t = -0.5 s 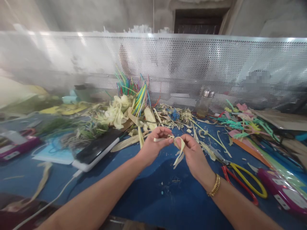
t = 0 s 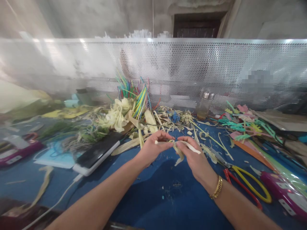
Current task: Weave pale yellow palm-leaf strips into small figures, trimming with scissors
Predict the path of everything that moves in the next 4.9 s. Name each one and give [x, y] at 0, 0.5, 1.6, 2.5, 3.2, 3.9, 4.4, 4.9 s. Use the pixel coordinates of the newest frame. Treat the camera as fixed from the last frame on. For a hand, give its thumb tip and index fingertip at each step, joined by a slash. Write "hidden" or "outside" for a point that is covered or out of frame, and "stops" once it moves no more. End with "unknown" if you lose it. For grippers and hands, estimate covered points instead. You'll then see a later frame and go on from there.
pale yellow palm-leaf strip: [177, 144] [167, 136] [166, 139] [172, 145] [173, 147] [176, 151] [170, 142] [172, 141]
left hand: [174, 144]/[172, 140] [165, 135]/[162, 134] [168, 138]/[165, 135] [173, 143]/[172, 142] [173, 144]/[170, 142] [176, 148]/[175, 147] [168, 137]/[165, 136] [172, 140]/[169, 140]
right hand: [179, 142]/[179, 141] [184, 139]/[187, 137] [177, 152]/[169, 153] [180, 144]/[177, 144] [178, 145]/[183, 154] [178, 141]/[182, 144] [178, 150]/[176, 142] [176, 147]/[177, 150]

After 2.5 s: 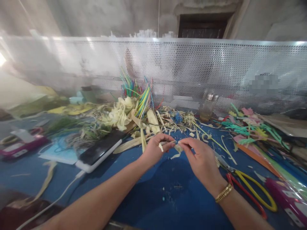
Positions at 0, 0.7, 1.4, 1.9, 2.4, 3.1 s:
pale yellow palm-leaf strip: [175, 146] [176, 148] [179, 153] [172, 142] [175, 142] [176, 143]
left hand: [176, 144]/[174, 142] [176, 145]/[172, 143] [179, 149]/[178, 148] [171, 137]/[168, 137] [175, 141]/[171, 140] [171, 137]/[166, 137]
right hand: [183, 145]/[179, 145] [180, 147]/[185, 155] [181, 142]/[185, 145] [181, 151]/[179, 144] [178, 148]/[180, 151] [196, 136]/[185, 140]

